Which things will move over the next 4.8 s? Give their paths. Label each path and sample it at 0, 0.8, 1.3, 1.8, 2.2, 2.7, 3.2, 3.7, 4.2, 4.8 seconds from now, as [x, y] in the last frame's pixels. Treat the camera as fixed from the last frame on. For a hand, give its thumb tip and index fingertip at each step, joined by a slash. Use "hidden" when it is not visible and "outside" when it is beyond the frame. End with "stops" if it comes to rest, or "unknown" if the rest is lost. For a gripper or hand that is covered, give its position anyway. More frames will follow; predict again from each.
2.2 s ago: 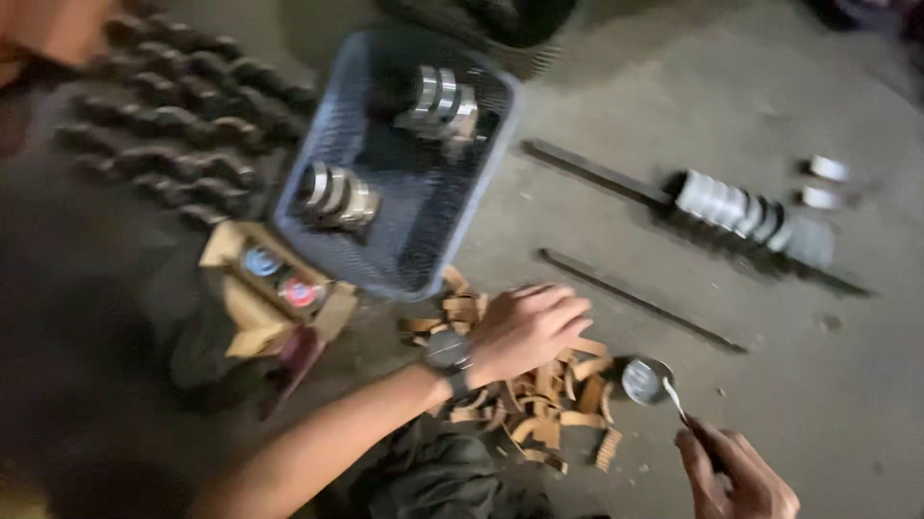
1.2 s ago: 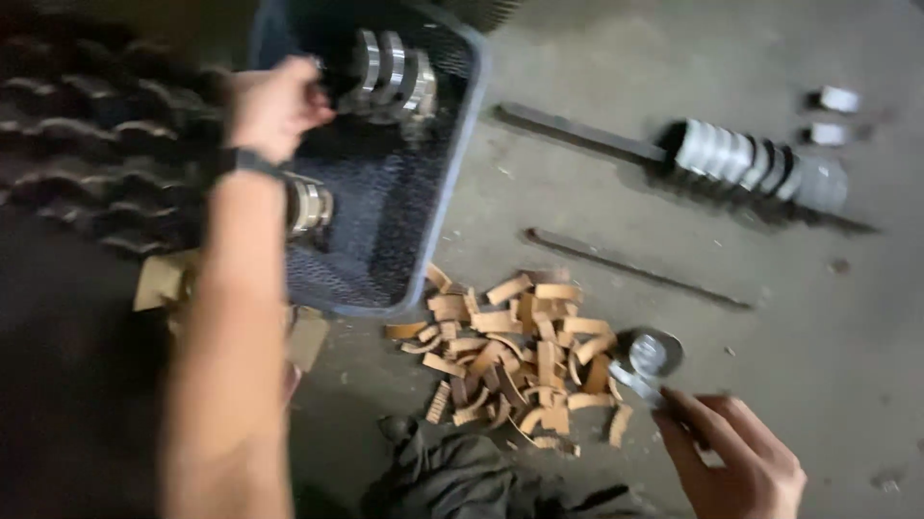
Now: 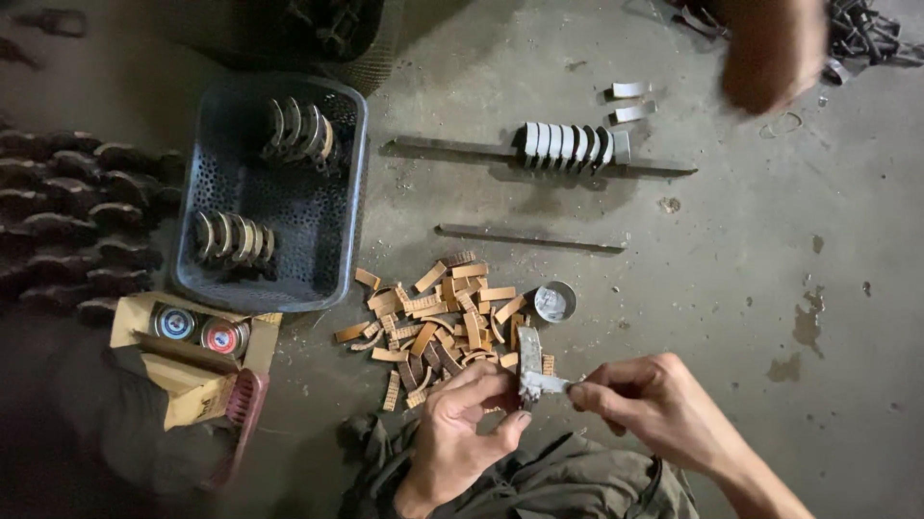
metal spatula with dark handle: [569, 386] [583, 381] [576, 397] [572, 398] [579, 411] [590, 393] [583, 411] [587, 398] [595, 405] [588, 407]
curved metal brake shoe: [528, 366] [529, 372] [522, 366] [524, 366] [523, 367] [538, 381] [526, 370] [544, 390] [554, 420] [532, 386]
left hand: [525, 417]/[527, 392] [520, 426]/[526, 401] [521, 421]/[524, 394] [524, 423]/[522, 391] [523, 423]/[523, 393] [525, 432]/[530, 404] [523, 427]/[525, 399] [525, 438]/[524, 408] [521, 465]/[519, 436] [515, 441]/[528, 415]
right hand: [577, 390]/[581, 409] [592, 395]/[588, 369] [584, 407]/[589, 395] [581, 410]/[584, 396] [590, 418]/[592, 408] [607, 404]/[602, 401] [595, 420]/[595, 411] [600, 409]/[599, 403] [601, 404]/[609, 430] [600, 418]/[589, 421]

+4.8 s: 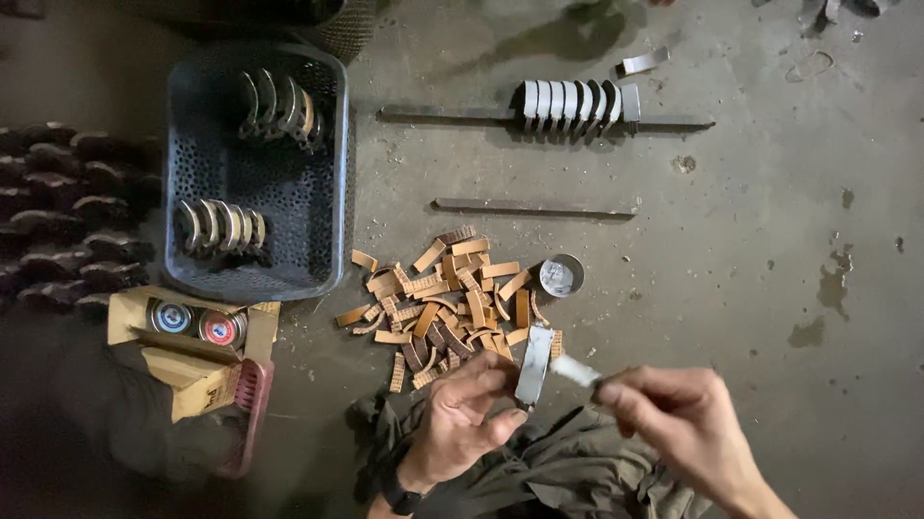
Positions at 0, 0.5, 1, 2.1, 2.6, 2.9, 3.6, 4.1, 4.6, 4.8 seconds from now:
metal spatula with dark handle: [598, 382] [586, 392] [572, 382] [597, 374] [590, 314] [606, 292] [636, 284] [595, 290] [596, 299] [588, 297]
curved metal brake shoe: [534, 366] [528, 354] [529, 354] [551, 392] [540, 360] [493, 175] [510, 99] stops
left hand: [519, 420]/[533, 393] [518, 409]/[528, 381] [519, 407]/[526, 378] [523, 435]/[519, 408] [518, 406]/[524, 382] [482, 208]/[485, 205] [529, 198]/[519, 166] [554, 308]/[560, 240] [564, 305]/[557, 232] [521, 303]/[511, 265]
right hand: [610, 393]/[598, 396] [599, 401]/[598, 391] [587, 393]/[586, 385] [601, 372]/[612, 399] [599, 340]/[599, 321] [613, 310]/[608, 302] [638, 297]/[646, 274] [605, 295]/[611, 302] [601, 304]/[597, 321] [597, 305]/[591, 312]

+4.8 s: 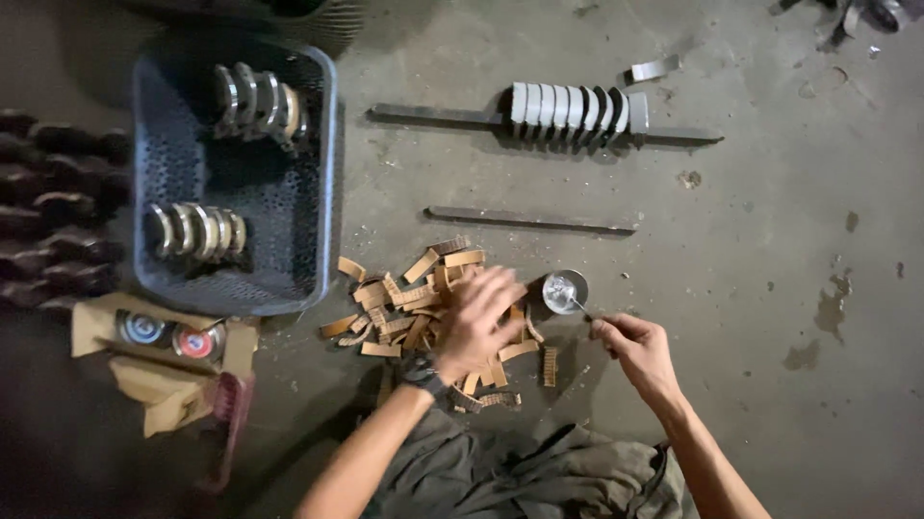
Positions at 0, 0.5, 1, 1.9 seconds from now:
left hand: [520, 318]/[511, 279] [446, 274]/[444, 265] [471, 278]/[476, 258] [471, 322]/[475, 304]
right hand: [597, 324]/[589, 330] [592, 318]/[606, 306] stops

